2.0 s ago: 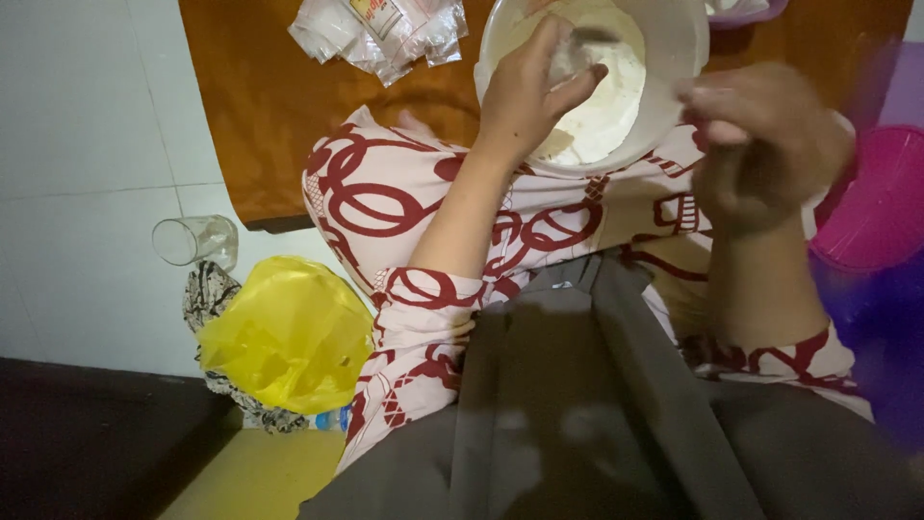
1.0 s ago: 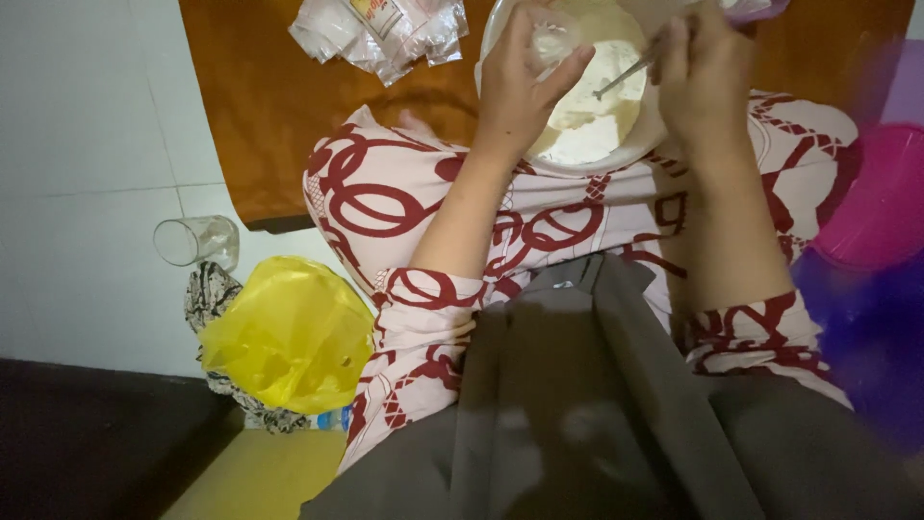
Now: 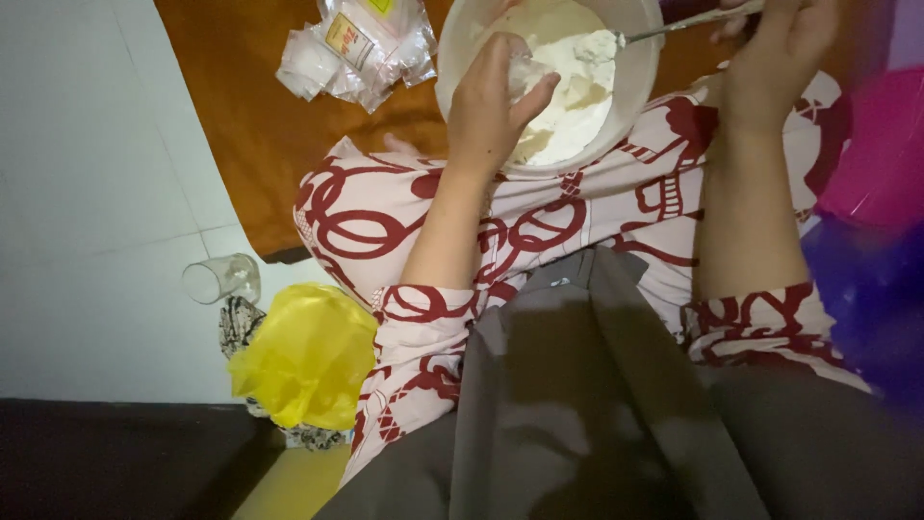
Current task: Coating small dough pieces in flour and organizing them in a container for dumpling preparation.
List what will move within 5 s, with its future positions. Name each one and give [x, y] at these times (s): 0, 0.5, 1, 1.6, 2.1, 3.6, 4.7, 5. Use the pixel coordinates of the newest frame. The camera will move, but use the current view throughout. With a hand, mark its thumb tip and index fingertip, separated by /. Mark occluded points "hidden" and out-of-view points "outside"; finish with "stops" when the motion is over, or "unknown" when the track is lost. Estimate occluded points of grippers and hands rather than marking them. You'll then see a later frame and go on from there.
metal spoon: [660, 30] [652, 29] [653, 28] [653, 26] [616, 29] hidden hidden hidden
small clear plastic bag: [525, 75] [525, 79] [526, 80] [528, 80] [526, 81] [524, 67] [548, 45] [545, 54]
left hand: [551, 80]/[520, 54] [552, 83]/[518, 59] [553, 85]/[521, 59] [553, 88]/[523, 61] [559, 92]/[525, 57] [549, 82]/[519, 43] [527, 63]/[527, 52] [522, 65]/[525, 54]
right hand: outside outside outside outside outside [550, 77]/[552, 59] [579, 38]/[581, 37] [578, 40]/[579, 51]

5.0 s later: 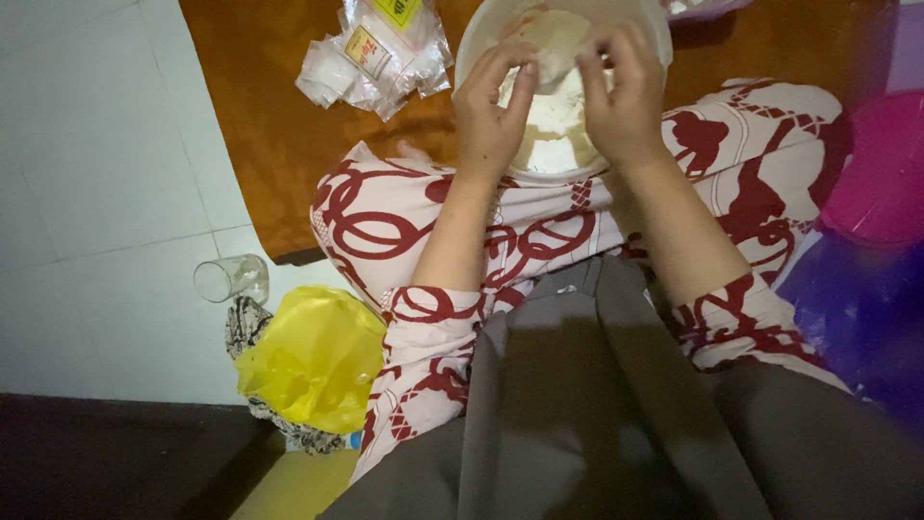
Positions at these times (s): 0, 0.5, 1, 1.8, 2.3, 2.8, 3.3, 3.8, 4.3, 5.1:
small clear plastic bag: [554, 61] [548, 63] [551, 56] [548, 52] [547, 50] [548, 55] [544, 62] [544, 64] [544, 66] [544, 76]
left hand: [533, 70]/[535, 60] [528, 68]/[531, 57] [549, 74]/[538, 47] [540, 69]/[531, 33] [544, 74]/[533, 30] [539, 81]/[535, 32] [536, 79]/[532, 46] [532, 85]/[533, 50] [536, 89]/[535, 75] [536, 82]/[527, 89]
right hand: [587, 47]/[588, 58] [574, 62]/[577, 56] [579, 65]/[580, 56] [566, 65]/[576, 64] [564, 66]/[570, 67] [566, 65]/[569, 68] [558, 75]/[564, 66] stops

